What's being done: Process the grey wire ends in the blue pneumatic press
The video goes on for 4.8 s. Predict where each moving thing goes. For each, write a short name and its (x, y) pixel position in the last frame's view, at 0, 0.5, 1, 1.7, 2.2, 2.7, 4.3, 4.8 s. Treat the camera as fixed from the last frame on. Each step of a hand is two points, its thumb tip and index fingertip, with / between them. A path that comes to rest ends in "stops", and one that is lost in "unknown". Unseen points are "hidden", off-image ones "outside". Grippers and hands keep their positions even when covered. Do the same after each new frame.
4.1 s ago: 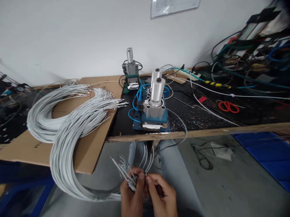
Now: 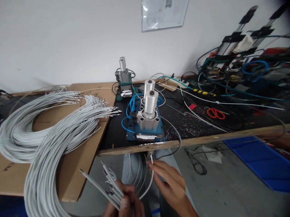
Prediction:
bunch of grey wires: hidden hidden (122, 205) (122, 202) (121, 212) (121, 204) (122, 202) (112, 198)
single grey wire: (152, 172) (144, 191) (158, 203) hidden hidden hidden hidden hidden
single grey wire: hidden hidden hidden (145, 205) (143, 208) (142, 198) (142, 195) (149, 176)
right hand: (156, 170)/(148, 166) (146, 205)/(138, 190) (167, 204)/(160, 187) (144, 206)/outside (142, 203)/outside (145, 192)/(146, 213) (141, 196)/(139, 209) (150, 175)/(143, 175)

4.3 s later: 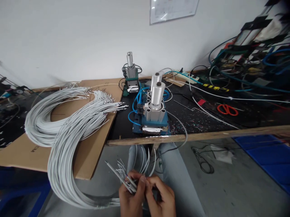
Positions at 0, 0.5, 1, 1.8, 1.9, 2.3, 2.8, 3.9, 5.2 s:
bunch of grey wires: (129, 184) (120, 179) (123, 171) (124, 167) (124, 167) (124, 167) (125, 168) (129, 170) (128, 175)
single grey wire: (147, 180) (153, 163) (151, 158) (148, 174) (148, 174) (147, 173) (148, 174) (149, 169) (148, 171)
left hand: (144, 175)/(143, 183) (134, 164)/(134, 170) (140, 160)/(139, 159) (147, 159)/(143, 165) (147, 159)/(143, 166) (147, 159)/(144, 163) (148, 158)/(145, 162) (143, 160)/(142, 170) (142, 163)/(144, 170)
right hand: (146, 181)/(144, 192) (154, 164)/(148, 162) (151, 160)/(144, 159) (151, 177)/(142, 180) (151, 177)/(141, 179) (151, 176)/(142, 178) (151, 178)/(141, 178) (151, 163)/(147, 174) (150, 168)/(144, 178)

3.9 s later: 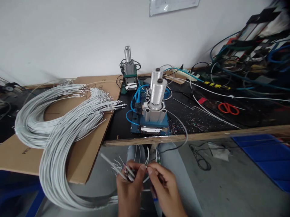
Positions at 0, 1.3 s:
bunch of grey wires: (127, 174) (126, 179)
right hand: (150, 166)/(146, 177) (148, 172)/(142, 181)

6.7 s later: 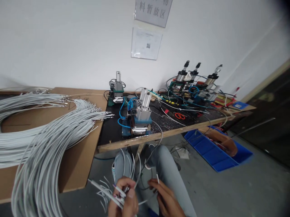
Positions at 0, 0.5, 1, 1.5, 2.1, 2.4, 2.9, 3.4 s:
bunch of grey wires: hidden (129, 168) (128, 164) (128, 168) (127, 172) (127, 168) (133, 167) (135, 166)
single grey wire: hidden hidden (151, 154) (144, 166) (141, 168) (142, 168) (143, 162) (143, 162)
right hand: (158, 195)/(147, 185) (156, 178)/(150, 176) (151, 151)/(148, 163) (144, 164)/(145, 175) (143, 163)/(145, 173) (142, 163)/(144, 174) (144, 159)/(141, 174) (144, 161)/(140, 174)

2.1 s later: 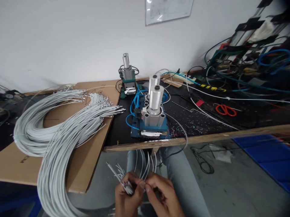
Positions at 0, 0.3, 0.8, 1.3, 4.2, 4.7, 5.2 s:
bunch of grey wires: (127, 187) (128, 183) (132, 188) (134, 189) hidden hidden (152, 185)
single grey wire: (145, 188) (146, 188) (147, 181) (148, 181) (152, 147) (161, 161) (162, 179)
left hand: (141, 180)/(141, 192) (145, 179)/(142, 188) (145, 176)/(146, 183) (146, 175)/(148, 185) unknown
right hand: (148, 183)/(149, 197) (146, 182)/(149, 197) (149, 180)/(145, 194) (149, 182)/(144, 192) (153, 144)/(149, 142) (166, 168)/(155, 162) (174, 196)/(164, 189)

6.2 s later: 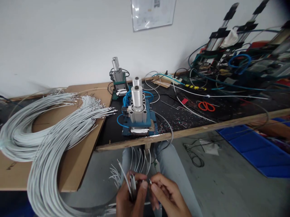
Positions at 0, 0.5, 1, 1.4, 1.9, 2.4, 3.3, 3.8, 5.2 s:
bunch of grey wires: (132, 187) (136, 191) (134, 193) (133, 186) (140, 197) (132, 192) (126, 192) (127, 190) (121, 177)
single grey wire: (151, 183) (144, 197) (148, 195) (151, 193) (147, 200) (145, 194) (142, 183) (143, 182) (139, 181)
left hand: (144, 180)/(145, 182) (145, 192)/(146, 197) (143, 193)/(147, 201) (147, 184)/(147, 189) (140, 198)/(147, 201) (141, 200)/(142, 201) (139, 177)/(140, 190) (140, 177)/(141, 184) (136, 166)/(135, 178)
right hand: (151, 183)/(148, 193) (147, 199)/(148, 209) (145, 182)/(141, 180) (152, 188)/(146, 189) (151, 203)/(146, 209) (141, 202)/(147, 215) (142, 185)/(137, 199) (143, 182)/(137, 198) (143, 190)/(134, 191)

